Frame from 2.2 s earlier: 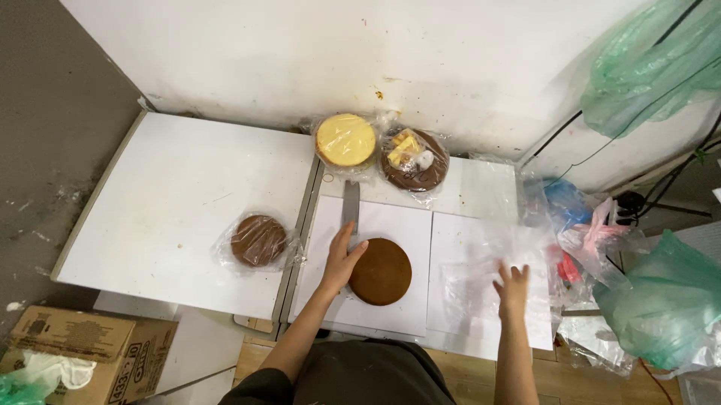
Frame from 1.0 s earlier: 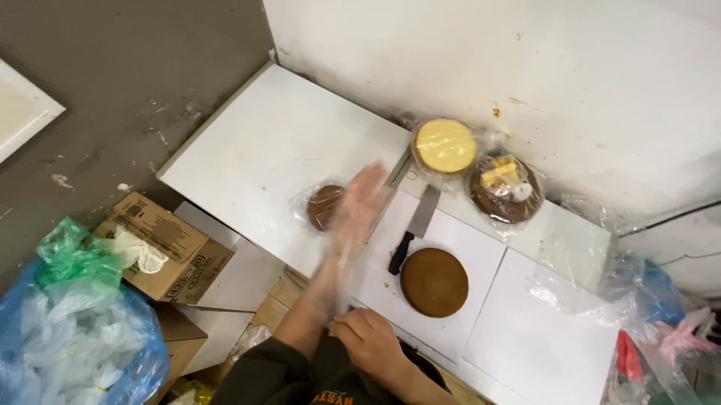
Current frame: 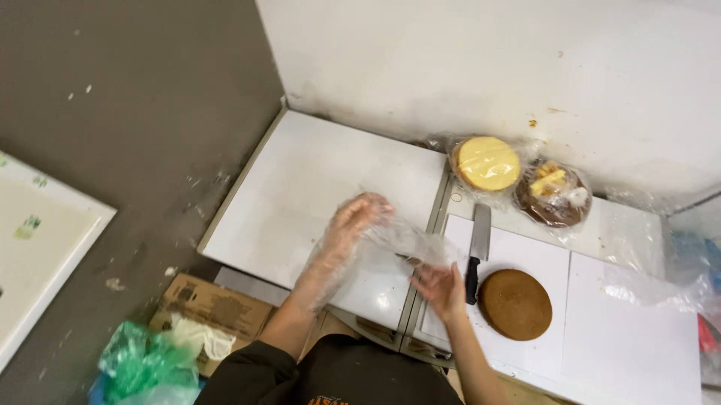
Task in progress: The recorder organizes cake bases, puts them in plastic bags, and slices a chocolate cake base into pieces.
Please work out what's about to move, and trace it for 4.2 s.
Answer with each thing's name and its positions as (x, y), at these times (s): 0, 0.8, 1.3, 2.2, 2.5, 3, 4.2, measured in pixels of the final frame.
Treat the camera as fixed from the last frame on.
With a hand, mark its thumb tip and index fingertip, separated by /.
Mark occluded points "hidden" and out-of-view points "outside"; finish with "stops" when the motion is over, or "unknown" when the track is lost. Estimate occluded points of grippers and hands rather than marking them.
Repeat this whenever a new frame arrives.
small chocolate cake base: (392, 242) (402, 242) (422, 267) (585, 328) (621, 342) (632, 341) (523, 294)
clear plastic bag: (406, 242) (349, 243) (413, 272) (538, 307) (612, 332) (596, 341) (666, 287)
left hand: (372, 205)/(380, 207) (235, 255)/(246, 256) (361, 272)/(362, 243) (439, 261)/(438, 260) (564, 324)/(590, 327) (631, 367)/(628, 316) (512, 329)/(498, 267)
right hand: (456, 264)/(429, 264) (422, 247)/(427, 241) (462, 255)/(450, 250) (645, 345)/(624, 328) (696, 362)/(669, 347) (707, 359)/(668, 338) (551, 323)/(549, 310)

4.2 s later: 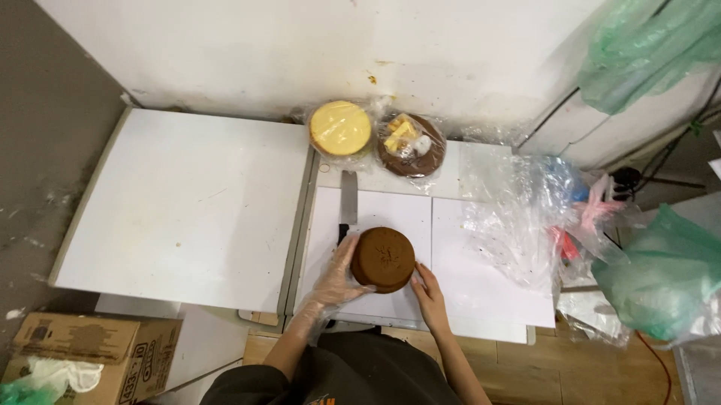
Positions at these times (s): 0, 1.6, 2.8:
left hand: (375, 294)/(355, 235) (352, 258)/(342, 243) outside
right hand: (414, 278)/(418, 264) (393, 288)/(412, 257) outside

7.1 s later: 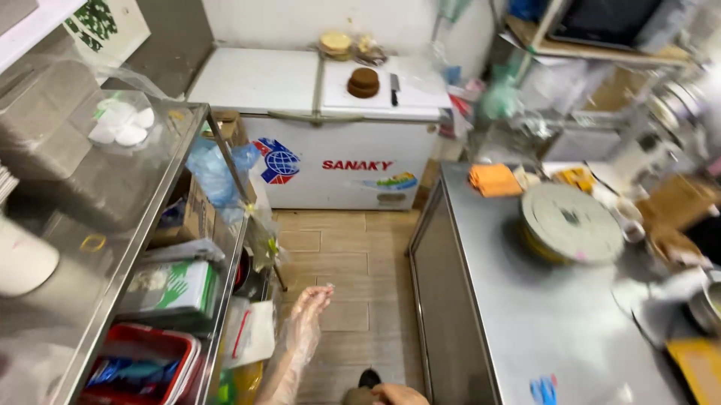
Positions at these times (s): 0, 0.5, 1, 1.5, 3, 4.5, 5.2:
black-handled knife: (394, 89) (394, 89) (394, 89) (412, 104) (353, 60) (357, 67) (362, 65)
left hand: (321, 296)/(328, 294) (270, 240)/(278, 238) (350, 53)/(357, 64) (386, 69)/(376, 58) (380, 78)/(375, 78) (381, 79)/(372, 64) (381, 80)/(372, 64)
right hand: (376, 386)/(379, 378) (353, 192)/(351, 186) (396, 113)/(401, 110) (413, 119)/(418, 111) (356, 71)/(354, 72) (360, 64)/(362, 67) (364, 61)/(367, 65)

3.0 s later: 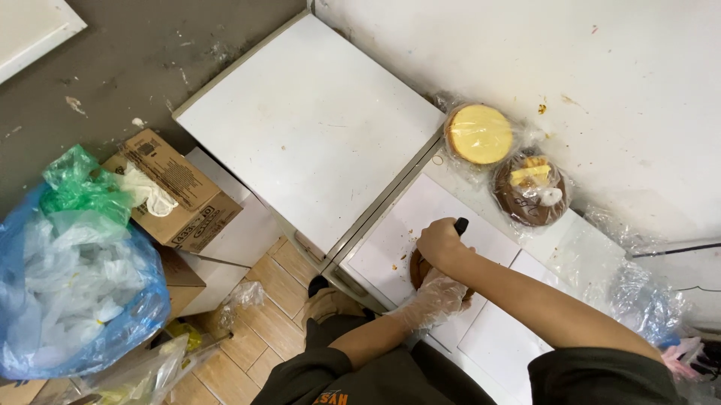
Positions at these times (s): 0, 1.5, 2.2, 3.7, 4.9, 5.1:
black-handled knife: (455, 230) (453, 242) (467, 240) (475, 268) (466, 297) (464, 307)
left hand: (472, 303)/(467, 288) (473, 308)/(481, 263) (473, 303)/(481, 259) (464, 300)/(464, 271) (460, 286)/(467, 275) (460, 287)/(468, 276)
right hand: (445, 252)/(443, 246) (464, 241)/(465, 240) (477, 236)/(480, 237) (479, 296)/(483, 297) (456, 319)/(459, 322) (453, 330)/(456, 333)

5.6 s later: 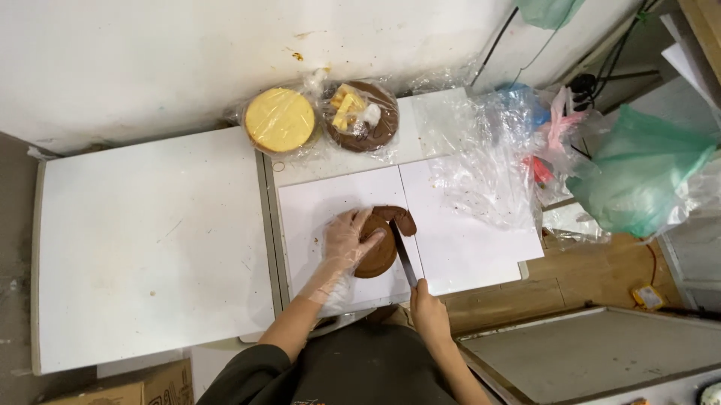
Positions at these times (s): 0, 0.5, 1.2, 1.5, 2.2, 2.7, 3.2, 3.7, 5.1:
small chocolate cake base: (366, 243) (367, 245) (368, 256) (361, 256) (355, 248) (364, 252) (344, 245) (336, 244) (343, 258)
large chocolate cake base: (367, 247) (367, 249) (367, 260) (362, 260) (358, 253) (363, 258) (344, 251) (338, 248) (345, 263)
black-handled knife: (406, 261) (401, 266) (403, 259) (396, 266) (391, 274) (392, 296) (386, 251) (367, 235) (380, 264)
white square cake board: (348, 239) (346, 237) (348, 258) (342, 263) (339, 253) (339, 253) (339, 253) (339, 253) (343, 259)
left hand: (383, 237)/(369, 207) (383, 231)/(368, 209) (371, 233)/(355, 218) (370, 238)/(367, 218) (370, 237)/(370, 218) (363, 234)/(346, 218) (341, 235)/(329, 217) (352, 233)/(348, 208) (351, 237)/(355, 216)
right hand: (412, 288)/(419, 289) (402, 288)/(409, 289) (406, 284)/(410, 286) (396, 294)/(403, 297) (389, 295)/(394, 296) (391, 321)/(397, 324) (392, 275)/(400, 277) (377, 259)/(382, 257) (383, 291)/(390, 291)

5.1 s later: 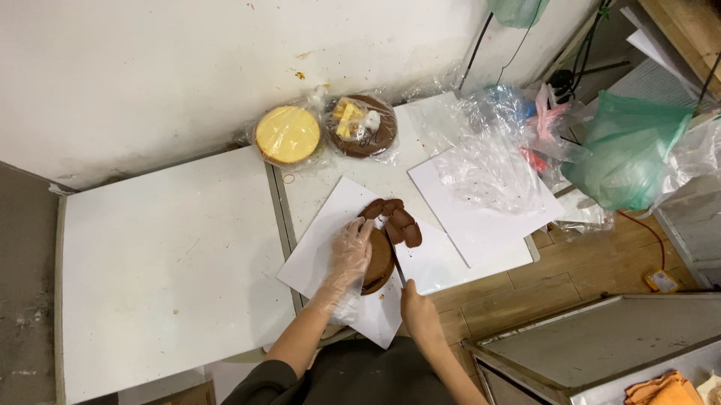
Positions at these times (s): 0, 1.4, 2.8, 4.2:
small chocolate cake base: (363, 259) (364, 256) (346, 262) (348, 265)
large chocolate cake base: (365, 264) (366, 264) (350, 266) (349, 271)
black-handled knife: (398, 264) (402, 285) (379, 256) (395, 261)
left hand: (367, 240)/(370, 219) (356, 244)/(342, 237) (350, 246)/(342, 229) (340, 255)/(325, 246)
right hand: (403, 290)/(410, 290) (404, 312)/(409, 314) (389, 282)/(395, 278) (394, 274)/(385, 272)

